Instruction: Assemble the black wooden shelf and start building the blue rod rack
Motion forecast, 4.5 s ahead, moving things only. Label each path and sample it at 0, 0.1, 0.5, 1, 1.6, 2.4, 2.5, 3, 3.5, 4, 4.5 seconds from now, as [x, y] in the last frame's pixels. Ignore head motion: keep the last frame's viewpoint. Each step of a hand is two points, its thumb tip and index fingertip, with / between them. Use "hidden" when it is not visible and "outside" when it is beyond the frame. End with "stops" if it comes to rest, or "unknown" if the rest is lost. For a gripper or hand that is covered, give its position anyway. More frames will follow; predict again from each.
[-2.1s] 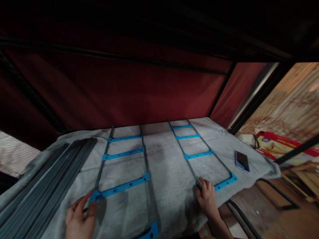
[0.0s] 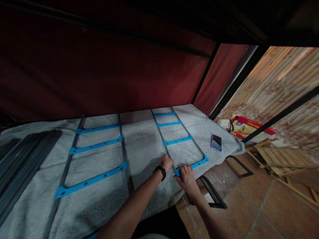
gray rod side frame with blue crossbars: [173, 132] [173, 132] [170, 133] [170, 134] [169, 134] [174, 130] [164, 133] [133, 148] [128, 167] [124, 172] [124, 172]
right hand: [176, 175]/[177, 171] [176, 176]/[177, 172] [175, 179]/[174, 171] [174, 182]/[173, 172] [196, 176]/[203, 169] [214, 164]/[212, 169] [214, 161]/[213, 167] [192, 153]/[190, 158] [186, 155]/[186, 162] [187, 160]/[186, 170] [192, 158]/[189, 163]

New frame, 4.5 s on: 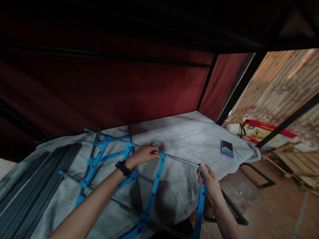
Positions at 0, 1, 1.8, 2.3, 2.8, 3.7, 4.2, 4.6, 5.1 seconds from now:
gray rod side frame with blue crossbars: [137, 180] [137, 179] [138, 199] [130, 219] [128, 221] [123, 235] outside [130, 206] [152, 151]
left hand: [160, 156]/[159, 156] [160, 157]/[163, 154] [165, 182]/[162, 182] [164, 199]/[161, 201] [162, 196]/[158, 197] [164, 209]/[159, 211] [162, 217]/[159, 220] [169, 193]/[165, 192] [105, 166]/[101, 157]
right hand: [201, 164]/[200, 170] [204, 169]/[201, 172] [224, 186]/[223, 199] [231, 195]/[229, 211] [225, 187]/[223, 207] [219, 183]/[213, 202] [225, 191]/[217, 212] [225, 175]/[215, 190] [229, 161]/[221, 164]

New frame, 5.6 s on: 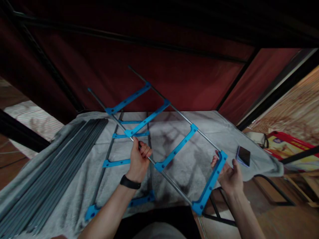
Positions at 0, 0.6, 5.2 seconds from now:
gray rod side frame with blue crossbars: [161, 134] [156, 125] [149, 161]
left hand: [134, 138]/[142, 146] [140, 137]/[145, 150] [114, 119]/[127, 128]
right hand: [231, 161]/[219, 157] [212, 172]/[204, 180] unknown

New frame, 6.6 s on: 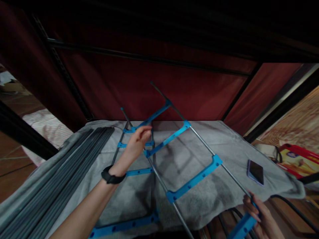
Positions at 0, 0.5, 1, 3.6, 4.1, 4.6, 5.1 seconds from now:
gray rod side frame with blue crossbars: [180, 157] [193, 152] hidden [190, 149] stops
left hand: [152, 132]/[152, 129] [104, 178]/[104, 178] [110, 180]/[107, 178] unknown
right hand: [251, 197]/[248, 195] [237, 196]/[235, 196] unknown

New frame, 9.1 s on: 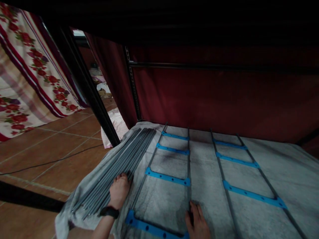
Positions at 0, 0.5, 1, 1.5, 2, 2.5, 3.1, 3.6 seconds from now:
gray rod side frame with blue crossbars: [171, 162] [171, 162] [171, 162] [171, 162] hidden hidden [157, 171] [157, 171]
single gray metal rod: hidden [135, 158] [208, 184] [258, 192] [277, 193] [271, 189] [272, 183] [264, 161]
left hand: [127, 181]/[124, 179] [126, 176]/[125, 179] [172, 202]/[174, 201] [146, 176]/[147, 170] unknown
right hand: [187, 213]/[189, 204] [190, 209]/[190, 200] [202, 185]/[198, 183] [239, 188]/[237, 185] [246, 181]/[245, 180] [227, 175]/[226, 174] [231, 168]/[230, 168] [221, 151]/[221, 152]

